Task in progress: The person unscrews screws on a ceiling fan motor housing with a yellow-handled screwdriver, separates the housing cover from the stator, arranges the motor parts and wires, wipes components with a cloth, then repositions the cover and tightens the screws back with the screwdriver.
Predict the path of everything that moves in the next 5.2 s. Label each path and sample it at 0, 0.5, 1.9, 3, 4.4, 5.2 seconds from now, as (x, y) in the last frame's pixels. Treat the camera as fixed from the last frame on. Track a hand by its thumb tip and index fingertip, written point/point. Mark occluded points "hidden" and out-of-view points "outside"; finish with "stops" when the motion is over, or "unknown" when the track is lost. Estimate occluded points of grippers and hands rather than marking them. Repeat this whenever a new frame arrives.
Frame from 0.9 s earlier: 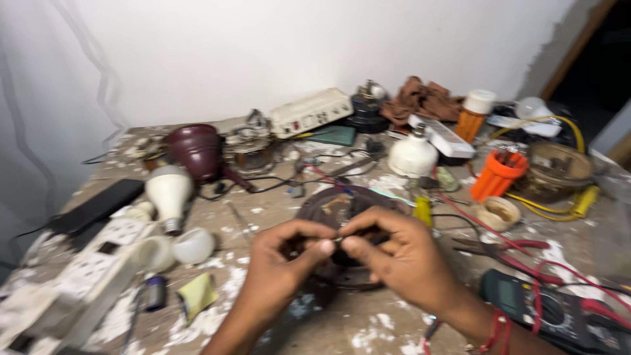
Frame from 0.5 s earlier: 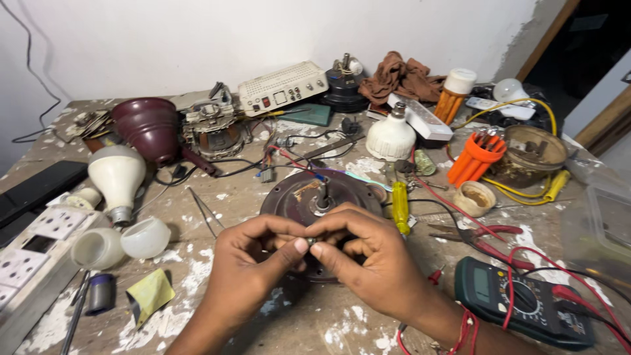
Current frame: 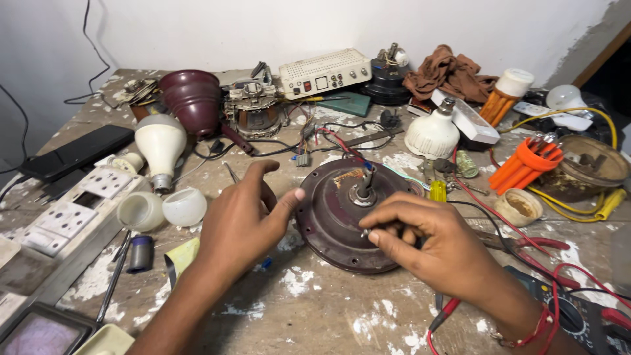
yellow-handled screwdriver: (438, 194) (438, 194) (438, 194) (442, 231) (440, 211) (425, 210)
small metal screw: (365, 234) (357, 259) hidden (354, 265) stops
left hand: (299, 198)/(273, 172) (329, 239)/(302, 210) (325, 238)/(312, 207) (323, 236)/(308, 206) (328, 234)/(305, 196) (327, 235)/(305, 196)
right hand: (375, 238)/(365, 227) (373, 263)/(366, 251) (355, 279)/(359, 266) (422, 185)/(430, 174) (477, 189)/(515, 127) (446, 190)/(488, 143)

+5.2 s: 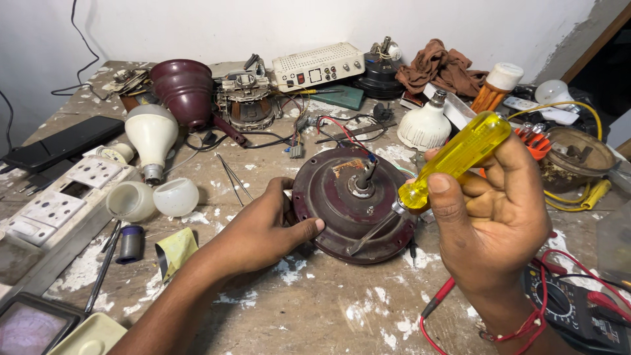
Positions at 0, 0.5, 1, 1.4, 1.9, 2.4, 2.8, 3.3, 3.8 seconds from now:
yellow-handled screwdriver: (418, 192) (415, 193) (406, 209) (398, 221) (404, 211) (400, 213) (399, 210) (414, 208) (420, 215)
right hand: (438, 175)/(479, 129) (430, 178)/(488, 126) (389, 213)/(457, 150) (408, 232)/(390, 180) (463, 231)/(420, 188) (484, 214)/(392, 184) (412, 209)/(417, 173) (462, 210)/(459, 176) (440, 228)/(422, 163)

